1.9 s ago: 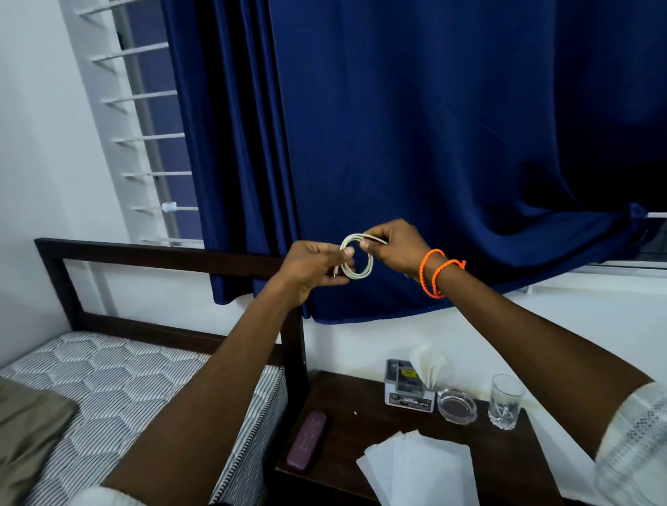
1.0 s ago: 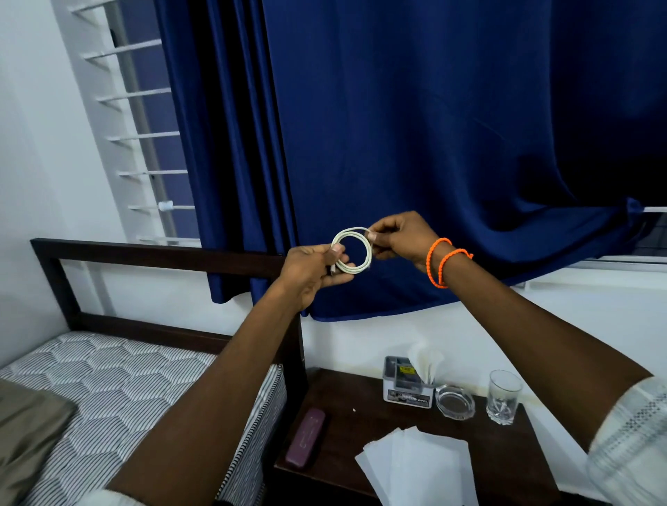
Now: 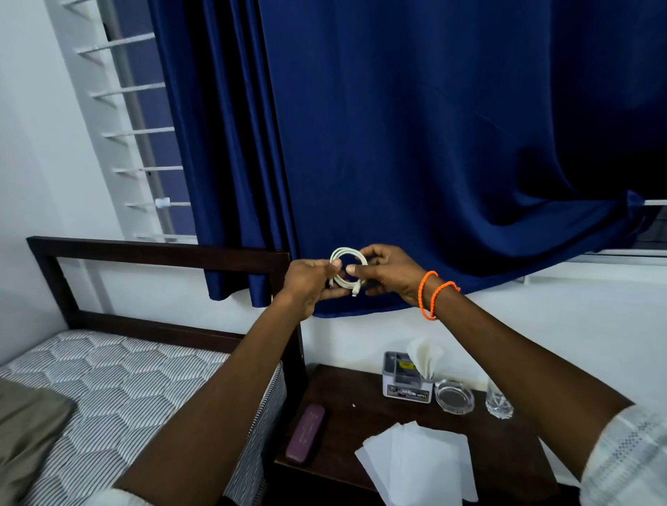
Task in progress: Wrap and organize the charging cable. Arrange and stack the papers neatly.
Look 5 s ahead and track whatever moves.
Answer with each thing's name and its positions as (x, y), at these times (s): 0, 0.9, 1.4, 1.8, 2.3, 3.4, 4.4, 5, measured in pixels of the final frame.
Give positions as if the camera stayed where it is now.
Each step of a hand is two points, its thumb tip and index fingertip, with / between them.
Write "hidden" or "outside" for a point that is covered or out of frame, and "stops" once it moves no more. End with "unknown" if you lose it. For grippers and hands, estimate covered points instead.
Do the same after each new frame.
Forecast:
coiled white charging cable: (348, 268) (356, 313) (347, 356) (350, 378) (346, 383) stops
stack of white paper napkins: (420, 463) (420, 463) (420, 463) (420, 463) (420, 463) (420, 463) (425, 465) (435, 457)
left hand: (339, 264)/(343, 272) (347, 304)/(350, 312) (340, 353)/(338, 356) (342, 377)/(341, 375) (337, 383)/(336, 381) (380, 419)/(387, 417) (402, 459)/(401, 448) (388, 444)/(395, 447)
right hand: (348, 271)/(353, 262) (361, 310)/(365, 308) (355, 359)/(362, 353) (355, 385)/(359, 381) (351, 385)/(351, 383) (424, 419)/(422, 418) (460, 459)/(458, 458) (476, 452)/(482, 451)

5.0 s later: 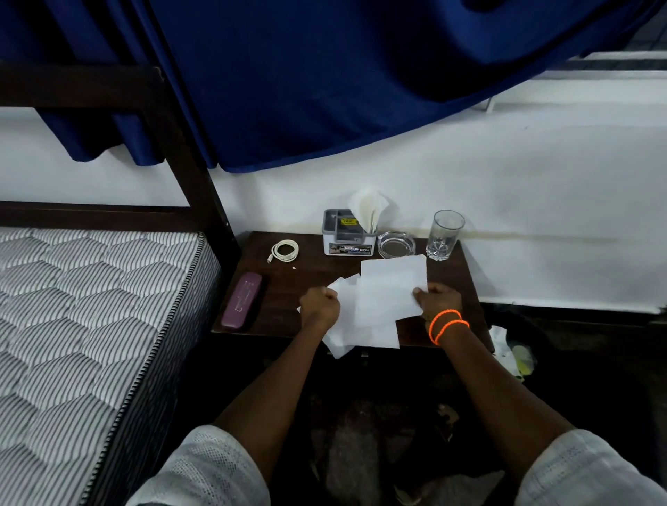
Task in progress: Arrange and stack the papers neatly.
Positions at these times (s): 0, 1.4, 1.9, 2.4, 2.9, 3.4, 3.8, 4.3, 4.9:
stack of white paper napkins: (375, 303) (369, 307) (367, 309) (368, 289) (370, 310) (360, 314) (367, 313) (366, 313) (370, 292)
left hand: (329, 299)/(336, 300) (344, 305)/(346, 306) (349, 303)/(347, 304) (352, 277)/(357, 275) (347, 311)/(347, 306) (340, 313)/(332, 310) (352, 306)/(345, 316) (350, 307)/(346, 313) (346, 280)/(343, 292)
right hand: (415, 293)/(420, 291) (396, 307)/(396, 306) (390, 310)/(391, 308) (399, 271)/(399, 286) (390, 313)/(396, 310) (382, 310)/(393, 304) (382, 310)/(391, 306) (382, 310)/(388, 309) (383, 292)/(388, 284)

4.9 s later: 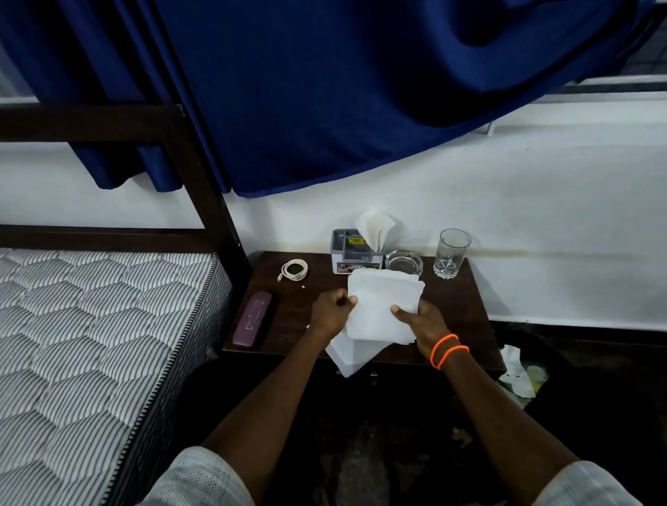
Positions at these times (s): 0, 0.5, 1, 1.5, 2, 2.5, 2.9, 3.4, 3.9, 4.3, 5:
stack of white paper napkins: (378, 311) (378, 310) (369, 313) (355, 330) (355, 328) (353, 325) (360, 319) (359, 306) (352, 317) stops
left hand: (354, 299)/(351, 310) (361, 303)/(355, 300) (348, 312)/(344, 311) (334, 341)/(332, 338) (334, 334)/(328, 333) (333, 334)/(329, 332) (333, 324)/(330, 327) (330, 301)/(335, 316) (332, 325)/(325, 325) stops
right hand: (391, 311)/(395, 303) (398, 313)/(399, 300) (391, 304)/(398, 300) (375, 317)/(379, 312) (376, 312)/(392, 306) (364, 316)/(373, 313) (382, 303)/(386, 301) (378, 299)/(382, 295) (370, 305)/(378, 305) (371, 314)/(386, 308) (365, 320)/(369, 313)

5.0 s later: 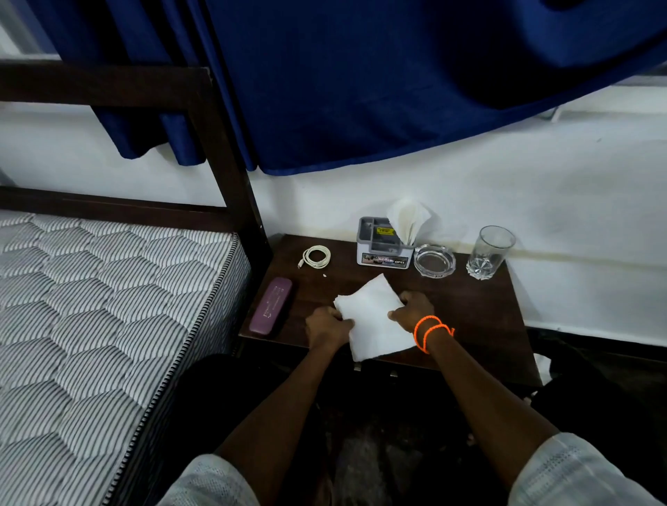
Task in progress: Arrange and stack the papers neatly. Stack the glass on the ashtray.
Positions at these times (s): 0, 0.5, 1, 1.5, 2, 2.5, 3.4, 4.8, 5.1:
stack of white paper napkins: (373, 318) (376, 291) (383, 281) (382, 287) (383, 290) (385, 301) (389, 285) (377, 226) (371, 202)
left hand: (352, 322)/(344, 322) (361, 286)/(356, 284) (362, 279)/(357, 276) (363, 287)/(357, 282) (364, 297)/(353, 275) (361, 298)/(359, 283) (375, 291)/(364, 278) (362, 232)/(354, 246) (356, 209)/(350, 218)
right hand: (389, 317)/(394, 310) (392, 297)/(396, 285) (405, 290)/(408, 283) (404, 293)/(407, 282) (406, 299)/(410, 280) (413, 302)/(409, 293) (407, 292)/(409, 287) (391, 231)/(397, 228) (382, 213)/(384, 208)

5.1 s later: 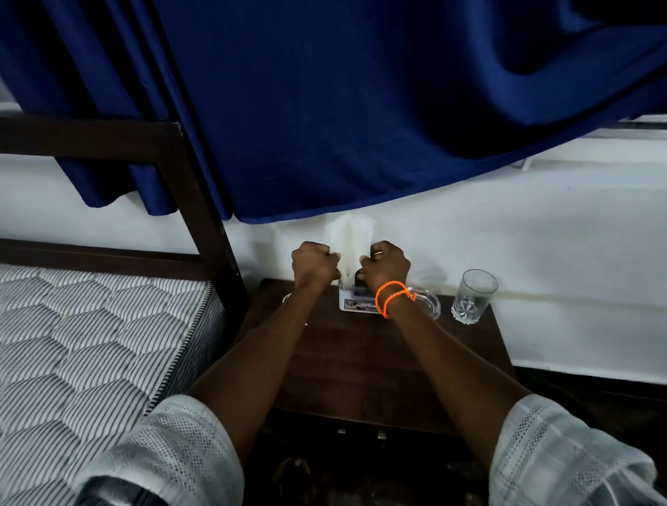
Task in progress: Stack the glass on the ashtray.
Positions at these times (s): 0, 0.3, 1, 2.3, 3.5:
stack of white paper napkins: (351, 248) (347, 248) (348, 261) stops
clear drinking glass: (473, 296) (473, 296) (473, 296) (474, 295) (427, 282)
left hand: (336, 257)/(330, 268) (336, 258)/(330, 265) (340, 272)/(331, 269) (470, 309)/(458, 287) (426, 288)/(412, 278)
right hand: (363, 261)/(365, 256) (359, 261)/(361, 257) (354, 281)/(365, 277) (468, 312)/(490, 302) (419, 294)/(433, 278)

